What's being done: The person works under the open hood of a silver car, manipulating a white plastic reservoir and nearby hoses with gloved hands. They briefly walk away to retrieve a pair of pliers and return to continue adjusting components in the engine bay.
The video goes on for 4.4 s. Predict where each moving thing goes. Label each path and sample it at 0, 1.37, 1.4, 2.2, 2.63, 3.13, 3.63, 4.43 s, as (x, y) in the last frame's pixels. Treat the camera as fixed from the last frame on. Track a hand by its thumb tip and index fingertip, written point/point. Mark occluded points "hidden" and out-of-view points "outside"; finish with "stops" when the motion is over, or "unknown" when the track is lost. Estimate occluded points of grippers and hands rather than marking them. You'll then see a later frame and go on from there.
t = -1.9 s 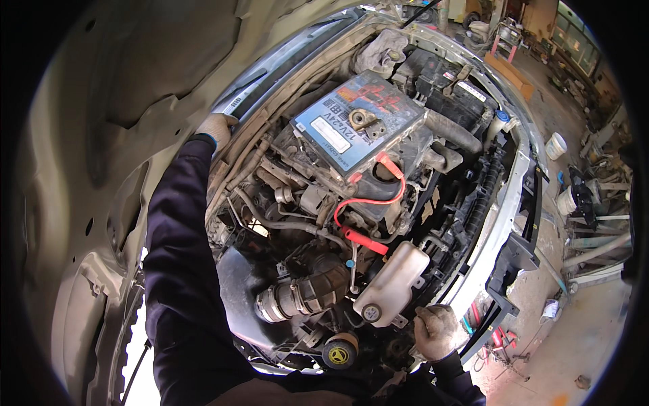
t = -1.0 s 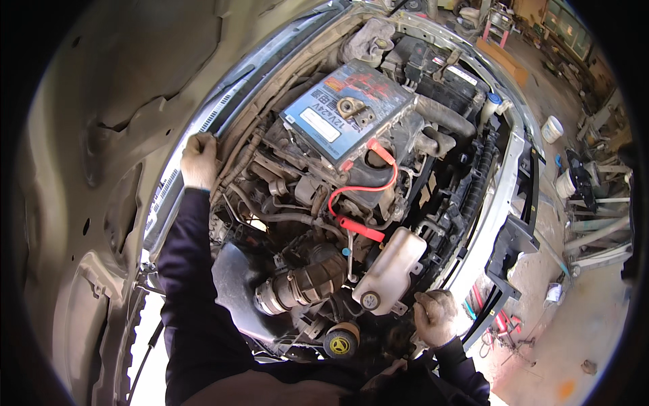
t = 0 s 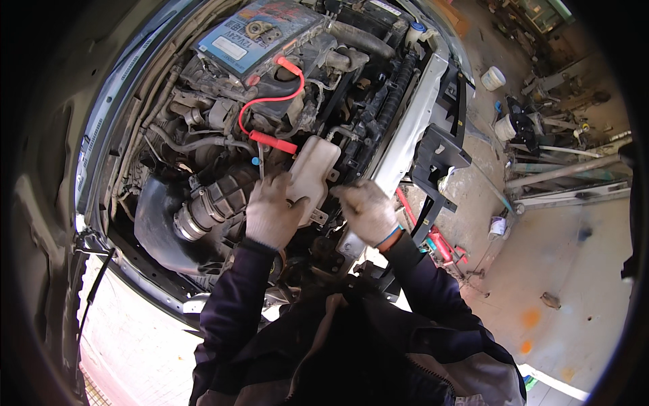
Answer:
left hand: (299, 199)/(289, 179) (346, 188)/(323, 137) (348, 187)/(326, 136) (365, 163)/(331, 121) (364, 161)/(331, 123) (344, 156)/(330, 124) (342, 147)/(329, 118) (336, 201)/(321, 160)
right hand: (345, 201)/(336, 193) (379, 155)/(385, 150) (380, 155)/(386, 150) (377, 157)/(384, 153) (376, 157)/(381, 153) (376, 155)/(381, 150) (375, 151)/(381, 145) (427, 251)/(423, 242)

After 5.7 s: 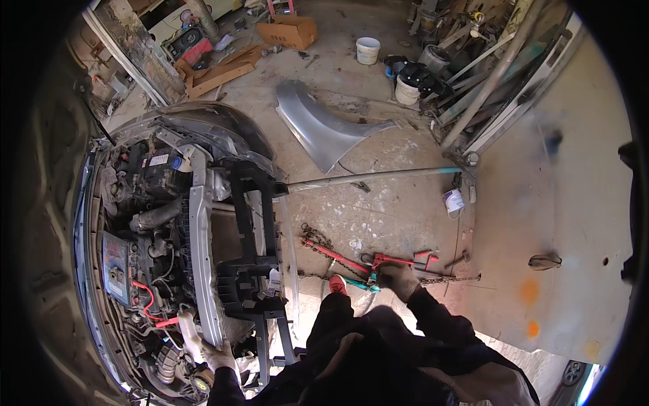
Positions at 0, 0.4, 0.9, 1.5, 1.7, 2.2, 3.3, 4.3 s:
left hand: (225, 343)/(198, 338) (221, 340)/(201, 344) (291, 198)/(286, 191) (431, 99)/(427, 89) (430, 96)/(426, 87) (369, 83)/(368, 83) (329, 58)/(329, 62) (308, 50)/(310, 55)
right hand: (381, 275)/(377, 274) (387, 224)/(381, 224) (387, 162)/(382, 169) (425, 100)/(417, 109) (426, 96)/(418, 105) (403, 75)/(397, 82) (393, 57)/(394, 61) (367, 31)/(369, 33)

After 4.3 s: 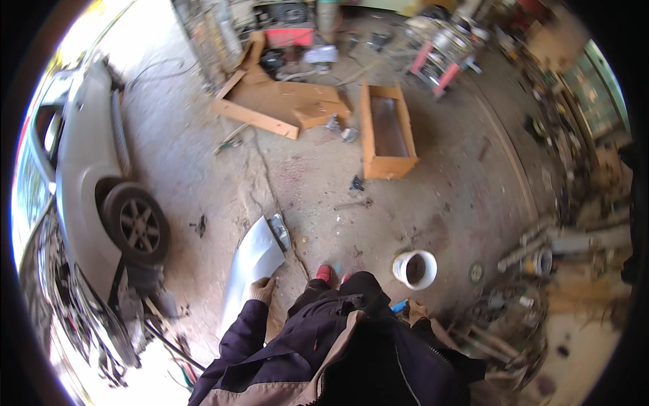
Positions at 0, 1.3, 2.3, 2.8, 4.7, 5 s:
left hand: (271, 281)/(271, 283) (330, 394)/(333, 391) (329, 391)/(332, 387) (353, 369)/(357, 367) (316, 369)/(318, 369) (301, 362)/(303, 364)
right hand: (407, 300)/(403, 304) (294, 263)/(300, 264) (285, 267)/(290, 258) (317, 267)/(324, 259) unknown

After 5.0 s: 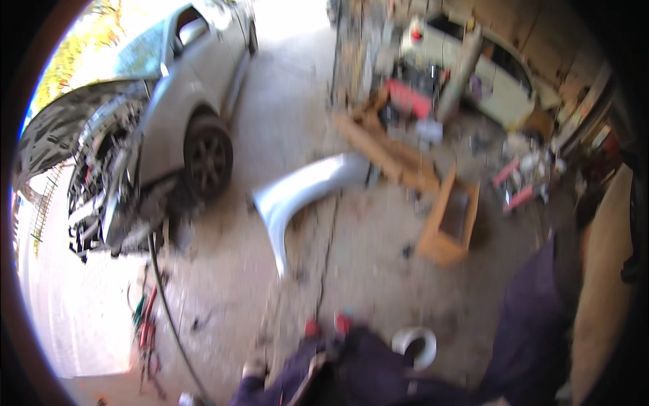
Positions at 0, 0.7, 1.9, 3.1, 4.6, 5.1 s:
green-handled locking pliers: (318, 155) (318, 155) (318, 155) (305, 132) (290, 163) (272, 266)
left hand: (269, 362)/(268, 365) (274, 317)/(274, 325) (314, 194)/(313, 198) (313, 167)/(319, 169) (283, 182)/(293, 173) (269, 285)/(276, 269)

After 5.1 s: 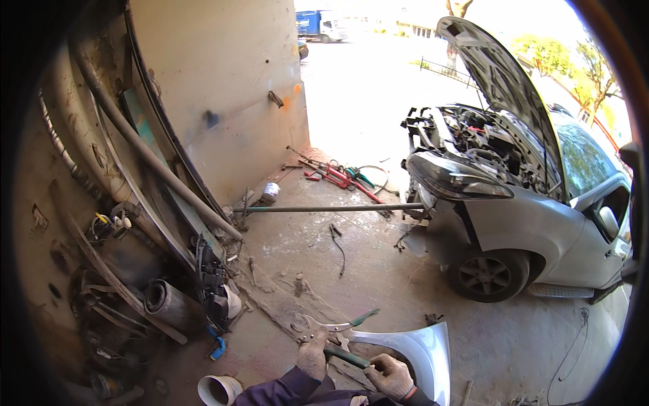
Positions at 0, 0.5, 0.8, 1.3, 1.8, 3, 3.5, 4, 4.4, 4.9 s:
green-handled locking pliers: (337, 339) (275, 286) (265, 239) (324, 182) (392, 159) (422, 123) (432, 120) (438, 124) (440, 129) (441, 130)
left hand: (320, 329)/(332, 341) (266, 275)/(273, 282) (268, 225)/(269, 233) (291, 163)/(296, 175) (313, 135)/(313, 146) (400, 108)/(400, 111) (422, 109)/(423, 111) (428, 117)/(427, 116) (438, 121)/(430, 124) (438, 121)/(430, 122)
right hand: (366, 371)/(371, 367) (293, 305)/(300, 269) (271, 244)/(271, 213) (312, 188)/(323, 180) (390, 149)/(388, 150) (420, 115)/(419, 117) (427, 114)/(425, 119) (440, 116)/(438, 114) (445, 121)/(444, 118) (445, 121)/(444, 120)

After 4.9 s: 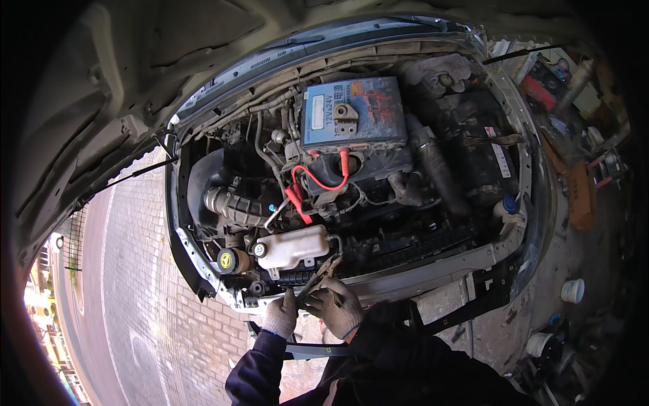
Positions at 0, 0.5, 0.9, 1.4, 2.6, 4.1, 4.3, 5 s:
green-handled locking pliers: (318, 279) (320, 281) (317, 274) (312, 273) (309, 290) (310, 285) (304, 286) (307, 292)
thin rubber reservoir hose: (339, 240) (339, 240) (339, 240) (339, 240) (340, 252) (339, 259) (337, 260) (342, 264)
left hand: (291, 291)/(294, 310) (294, 292)/(297, 313) (287, 287)/(289, 305) (286, 290)/(286, 303) (297, 296)/(289, 304) (298, 282)/(281, 290) (281, 284)/(277, 287) (279, 300)/(281, 293)
right hand: (329, 280)/(314, 283) (318, 281)/(314, 284) (316, 269)/(307, 280) (301, 268)/(292, 277) (334, 254)/(342, 251) (337, 264)/(344, 261) (336, 266)/(346, 262) (344, 267)/(354, 265)

